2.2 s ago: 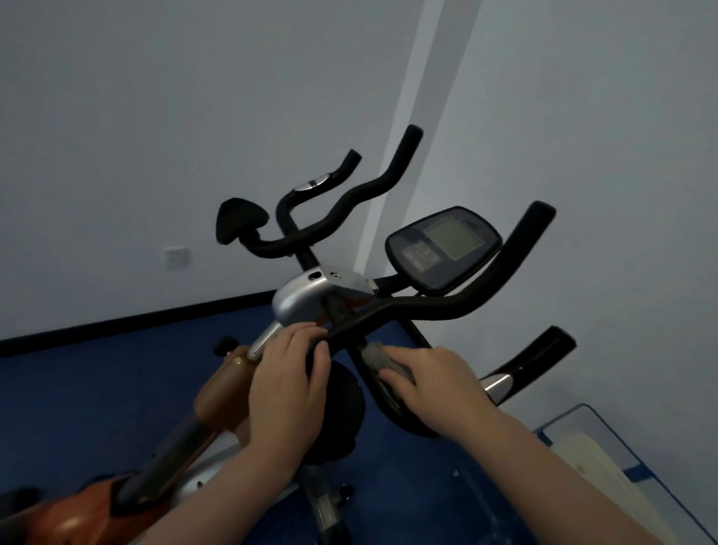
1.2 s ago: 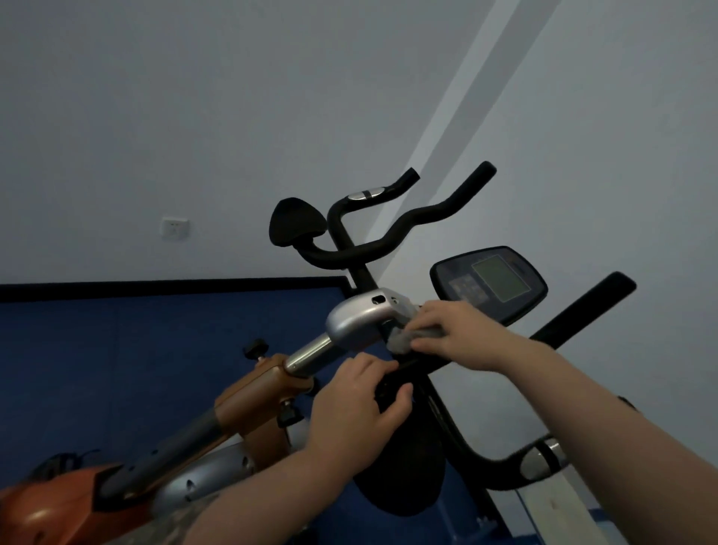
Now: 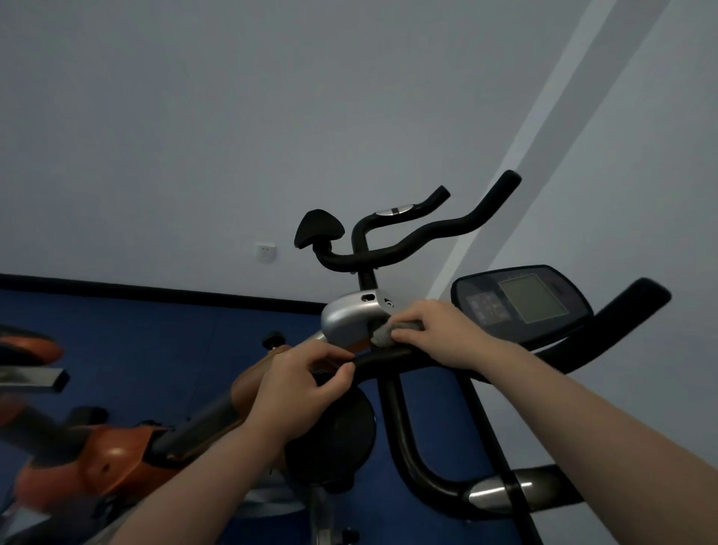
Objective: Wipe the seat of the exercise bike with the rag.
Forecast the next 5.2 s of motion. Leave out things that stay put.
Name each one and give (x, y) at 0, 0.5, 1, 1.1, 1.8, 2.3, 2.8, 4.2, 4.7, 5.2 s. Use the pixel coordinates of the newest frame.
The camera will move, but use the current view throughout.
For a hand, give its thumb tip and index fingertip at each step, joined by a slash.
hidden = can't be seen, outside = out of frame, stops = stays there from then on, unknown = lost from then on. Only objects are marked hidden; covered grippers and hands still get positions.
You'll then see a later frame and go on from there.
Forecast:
gray cleaning rag: (392, 333) (384, 330) (374, 322) (372, 323) (372, 321) (381, 328) (409, 346) (381, 306) (402, 412) (383, 392)
left hand: (352, 367)/(357, 358) (352, 368)/(357, 356) (351, 369)/(353, 359) (352, 370)/(354, 360) (350, 368)/(354, 358) (350, 367)/(354, 357) (353, 372)/(352, 360) (348, 367)/(353, 357) (351, 368)/(352, 360) (357, 369)/(374, 364)
right hand: (391, 334)/(382, 335) (378, 343)/(375, 328) (368, 326)/(367, 316) (367, 325)/(365, 318) (367, 325)/(364, 317) (378, 336)/(371, 325) (413, 362)/(406, 328) (383, 308)/(375, 293) (401, 413)/(388, 389) (383, 405)/(379, 382)

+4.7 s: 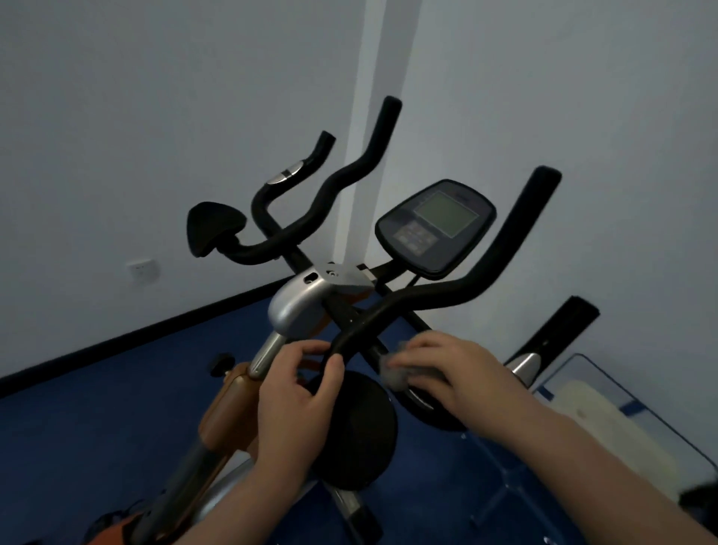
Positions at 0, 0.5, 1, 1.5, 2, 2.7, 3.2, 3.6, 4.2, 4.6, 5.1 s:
gray cleaning rag: (402, 370) (377, 362) (493, 374) (528, 380) (593, 319) (566, 334) (550, 335) (587, 337) (568, 303) (503, 360) (441, 408)
left hand: (337, 358)/(334, 349) (346, 356)/(357, 342) (439, 377)/(448, 363) (467, 378)/(441, 383) (468, 381)/(439, 391) (461, 380)/(434, 387) (455, 377)/(435, 389) (463, 380)/(434, 389) (461, 376)/(437, 391) (438, 369)/(415, 386) (337, 373)/(353, 342)
right hand: (401, 371)/(379, 357) (382, 374)/(368, 356) (471, 394)/(477, 364) (505, 388)/(517, 361) (577, 329)/(605, 301) (559, 347)/(568, 318) (546, 347)/(557, 317) (570, 351)/(587, 332) (574, 320)/(582, 286) (513, 384)/(507, 344) (454, 440)/(435, 399)

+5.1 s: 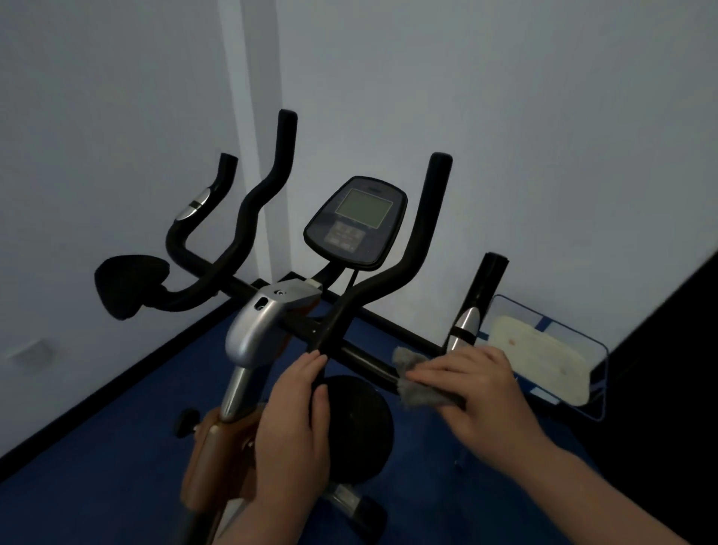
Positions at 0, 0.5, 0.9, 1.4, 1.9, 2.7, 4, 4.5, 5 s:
gray cleaning rag: (417, 379) (363, 354) (369, 355) (469, 294) (481, 301) (496, 289) (363, 358) (349, 342) (375, 366)
left hand: (322, 383)/(325, 350) (321, 385)/(320, 344) (325, 385)/(323, 346) (380, 352)/(387, 338) (388, 351)/(382, 343) (388, 347)/(380, 342) (330, 366)/(321, 346) (326, 372)/(319, 341) (322, 372)/(318, 346)
right hand: (435, 401)/(411, 373) (360, 371)/(350, 352) (370, 364)/(358, 352) (483, 313)/(475, 282) (479, 316)/(484, 296) (489, 302)/(498, 288) (363, 359)/(349, 345) (349, 344)/(348, 346) (383, 378)/(362, 348)

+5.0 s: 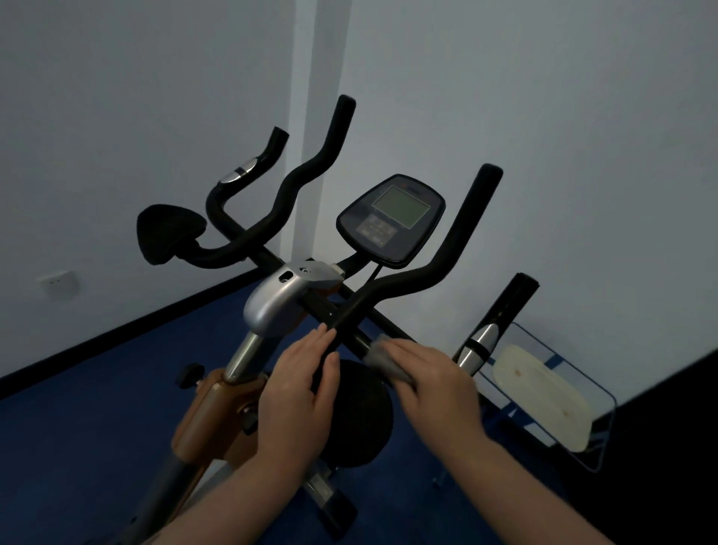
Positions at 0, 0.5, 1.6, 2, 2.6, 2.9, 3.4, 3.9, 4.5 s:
gray cleaning rag: (385, 360) (365, 332) (491, 312) (504, 309) (399, 373) (399, 369) (375, 352) (354, 340) (383, 362)
right hand: (390, 373)/(375, 340) (365, 337)/(361, 333) (507, 329)/(498, 304) (514, 327)/(507, 302) (408, 389)/(391, 360) (405, 386)/(384, 358) (373, 355)/(364, 342) (352, 342)/(348, 334) (375, 369)/(366, 347)

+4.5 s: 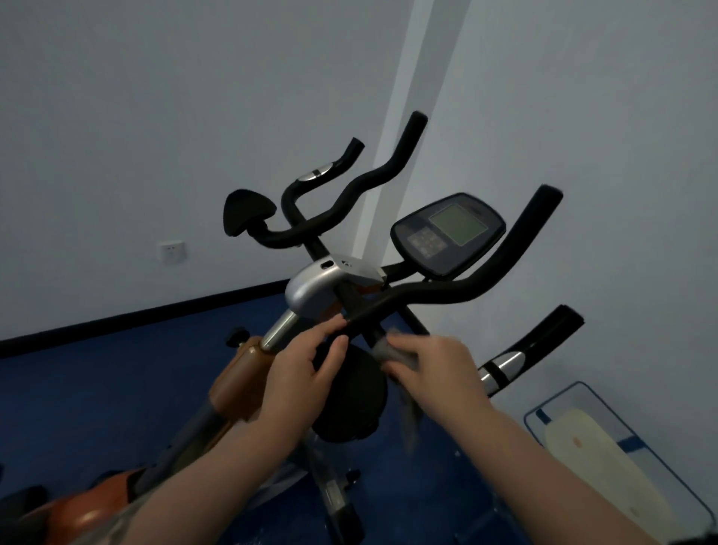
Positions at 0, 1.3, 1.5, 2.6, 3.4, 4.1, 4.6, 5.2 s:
gray cleaning rag: (394, 360) (385, 305) (382, 292) (353, 290) (350, 250) (432, 246) (449, 242) (433, 237)
left hand: (344, 339)/(350, 318) (344, 339)/(343, 317) (306, 273)/(317, 267) (323, 243)/(334, 244) (305, 243)/(317, 240) (371, 239)/(376, 242) (369, 246)/(368, 255) (369, 246)/(367, 257)
right hand: (383, 364)/(381, 341) (367, 276)/(370, 272) (390, 261)/(400, 271) (354, 261)/(361, 250) (334, 258)/(332, 238) (434, 241)/(440, 224) (479, 211)/(478, 195) (422, 211)/(443, 196)

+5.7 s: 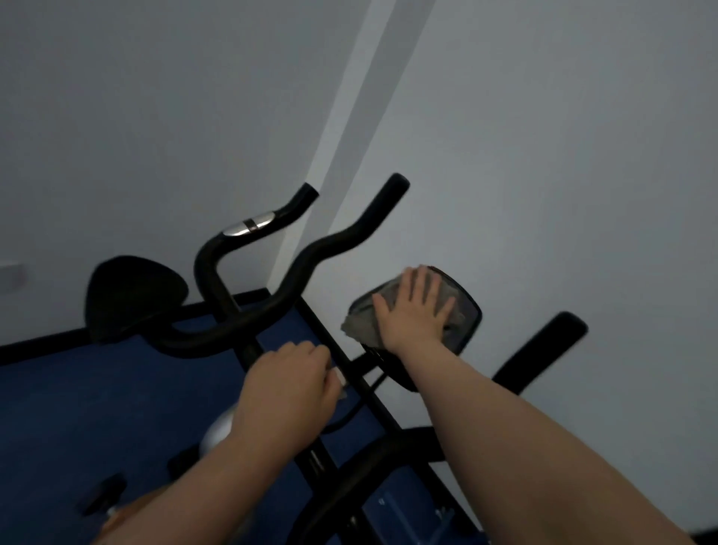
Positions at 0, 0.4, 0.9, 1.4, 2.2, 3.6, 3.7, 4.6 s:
gray cleaning rag: (402, 316) (417, 324) (388, 317) (420, 367) (404, 339) (434, 310) (423, 301) (425, 435)
left hand: (334, 361)/(326, 369) (338, 363)/(327, 371) (337, 356)/(325, 369) (343, 365)/(327, 376) (343, 366)/(326, 376) (345, 364)/(332, 376) (344, 361)/(329, 377) (362, 474)/(374, 457)
right hand: (375, 296)/(407, 269) (388, 308)/(412, 274) (363, 300)/(383, 268) (401, 347)/(442, 319) (367, 351)/(395, 303) (415, 293)/(453, 273) (406, 286)/(437, 263) (394, 484)/(392, 447)

